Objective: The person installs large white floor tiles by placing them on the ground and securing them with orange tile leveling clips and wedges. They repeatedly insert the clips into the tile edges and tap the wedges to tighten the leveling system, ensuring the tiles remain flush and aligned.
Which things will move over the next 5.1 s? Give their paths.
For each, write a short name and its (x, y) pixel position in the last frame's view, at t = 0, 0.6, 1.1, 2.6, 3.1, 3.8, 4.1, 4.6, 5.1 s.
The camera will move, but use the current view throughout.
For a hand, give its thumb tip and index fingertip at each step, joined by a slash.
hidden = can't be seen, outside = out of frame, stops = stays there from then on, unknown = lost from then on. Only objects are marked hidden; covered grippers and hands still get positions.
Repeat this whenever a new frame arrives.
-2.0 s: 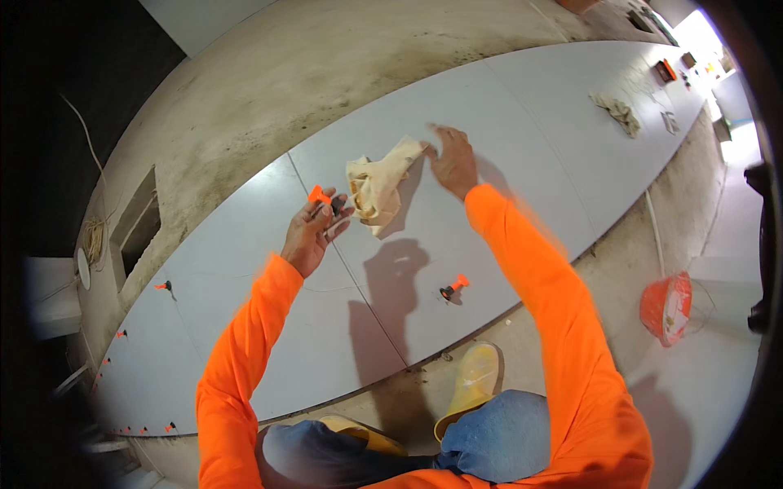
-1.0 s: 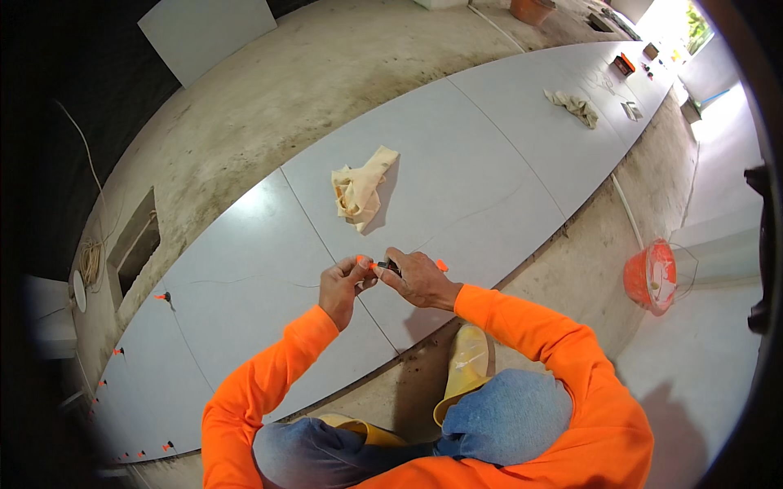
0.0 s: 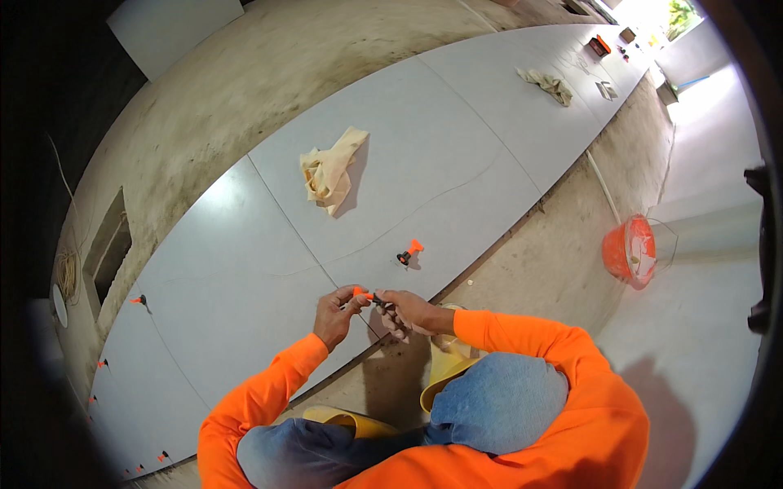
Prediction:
orange and black tile leveler: (371, 298) (385, 260) (398, 255) (391, 263) stops
orange and black tile leveler: (163, 456) (163, 456) (163, 456) (205, 430) hidden hidden hidden hidden (217, 432)
left hand: (365, 294)/(367, 294) (350, 279)/(345, 263) (220, 308)/(204, 300) (232, 411)/(225, 415) (225, 417)/(222, 422) (227, 413)/(222, 417) (228, 414)/(223, 417) (228, 417)/(224, 418) (231, 421)/(231, 421)
right hand: (378, 286)/(383, 317) (387, 263)/(395, 259) (410, 257)/(403, 239) (445, 324)/(438, 313) (432, 329)/(424, 317) (425, 325)/(416, 314) (425, 329)/(417, 317) (426, 326)/(418, 315) (443, 328)/(437, 319)

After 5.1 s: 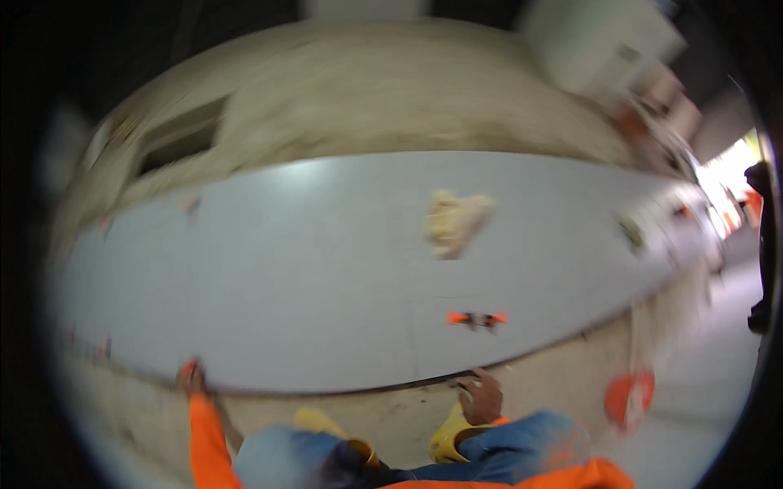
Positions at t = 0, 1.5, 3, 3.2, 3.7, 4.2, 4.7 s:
orange and black tile leveler: (190, 369) (187, 362) (200, 363) (199, 363) (198, 363) (197, 363) (197, 350)
left hand: (198, 362)/(197, 362) (191, 360)/(179, 356) (200, 368)/(194, 366) (196, 369)/(197, 363) (187, 376)/(182, 365) (204, 359)/(191, 348) (199, 351)/(198, 345)
right hand: (461, 394)/(461, 383) (450, 395)/(450, 384) (458, 397)/(459, 387) (458, 397)/(457, 387) (450, 395)/(449, 386) (466, 383)/(460, 373) (288, 317)/(275, 317)

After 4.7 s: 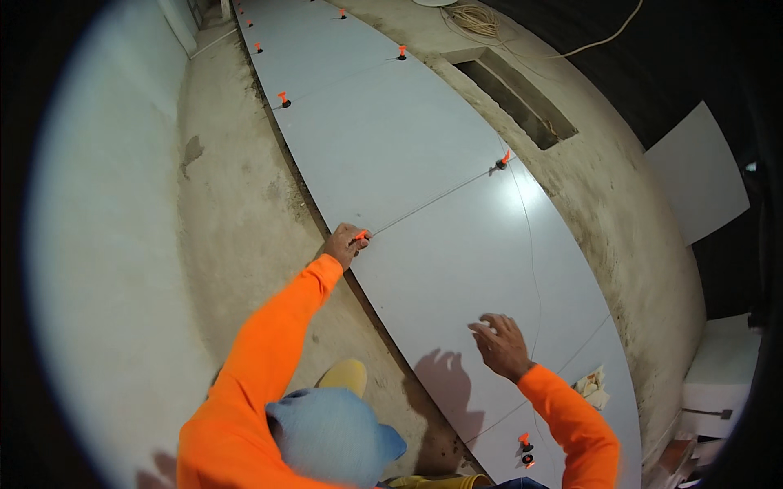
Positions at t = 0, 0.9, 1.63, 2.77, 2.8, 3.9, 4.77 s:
left hand: (363, 240)/(368, 237) (369, 252)/(370, 243) (364, 254)/(368, 245) (362, 251)/(368, 249) (362, 250)/(368, 248) (365, 253)/(363, 249) (356, 255)/(361, 253)
right hand: (478, 339)/(473, 327) (452, 306)/(453, 282) (450, 308)/(451, 284) (449, 309)/(451, 282) (449, 308)/(451, 281) (447, 311)/(449, 288) (445, 312)/(447, 288)

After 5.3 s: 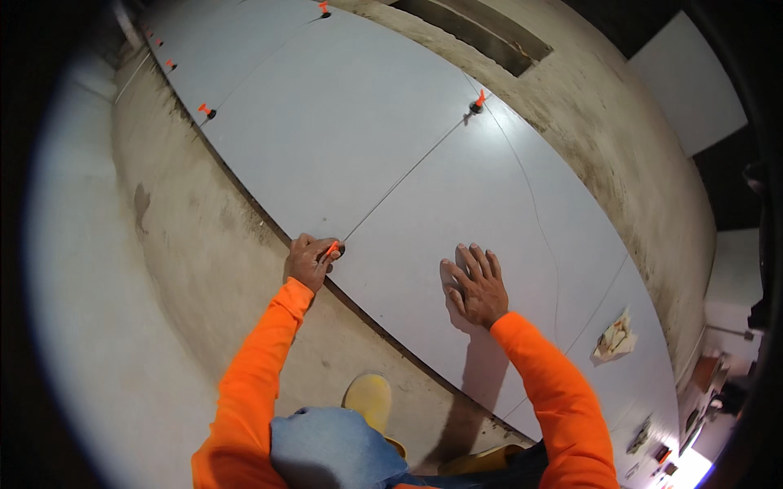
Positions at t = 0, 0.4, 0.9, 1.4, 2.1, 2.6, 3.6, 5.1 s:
orange and black tile leveler: (335, 249) (337, 248) (345, 248) (363, 239) (357, 242) (353, 244) (354, 243) hidden
left hand: (333, 253)/(332, 242) (225, 279)/(207, 272) (238, 274)/(220, 269) (237, 274)/(220, 268) (240, 275)/(221, 268) (239, 274)/(222, 267) (239, 274)/(219, 267) (241, 271)/(229, 263)
right hand: (452, 290)/(447, 262) (365, 250)/(379, 236) (353, 248)/(348, 240) (365, 233)/(381, 235) (365, 243)/(372, 234) (361, 242)/(368, 237) (354, 250)/(370, 235) (338, 246)/(346, 234)

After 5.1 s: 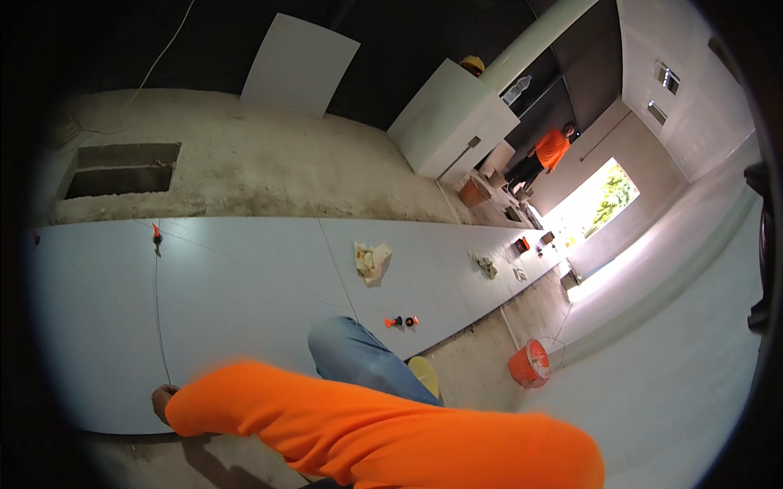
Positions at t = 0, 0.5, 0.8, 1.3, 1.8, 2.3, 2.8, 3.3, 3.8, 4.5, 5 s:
left hand: outside outside outside outside outside outside outside outside (167, 486)/(149, 487) (160, 403)/(154, 408) (160, 407)/(157, 402)
right hand: (181, 420)/(176, 408) (176, 421)/(177, 413) (172, 419)/(171, 408) (183, 424)/(179, 413) (174, 420)/(173, 414) (178, 418)/(175, 412) (182, 423)/(178, 414) (172, 413)/(172, 410) (296, 318)/(285, 310) (360, 326)/(356, 323) (364, 326)/(361, 325)

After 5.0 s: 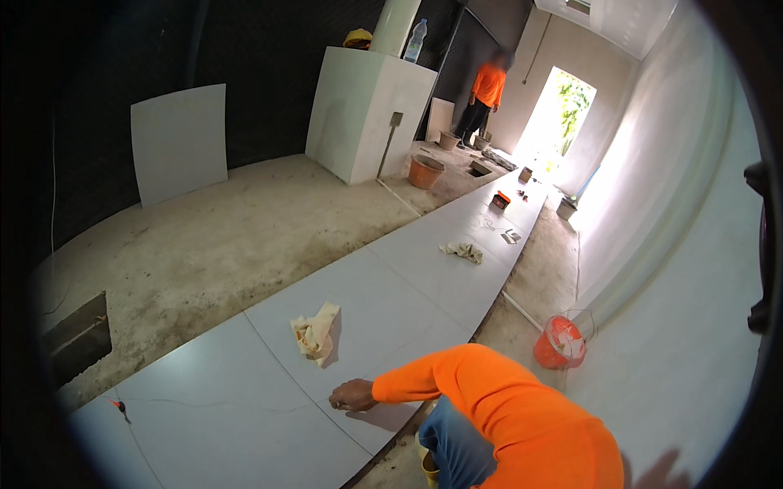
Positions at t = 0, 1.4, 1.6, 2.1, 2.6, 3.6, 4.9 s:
right hand: (342, 408)/(339, 407) (350, 400)/(345, 400) (353, 401)/(349, 401) (360, 406)/(357, 406) (369, 407)/(367, 407) (361, 409)/(359, 408) (364, 396)/(358, 390)

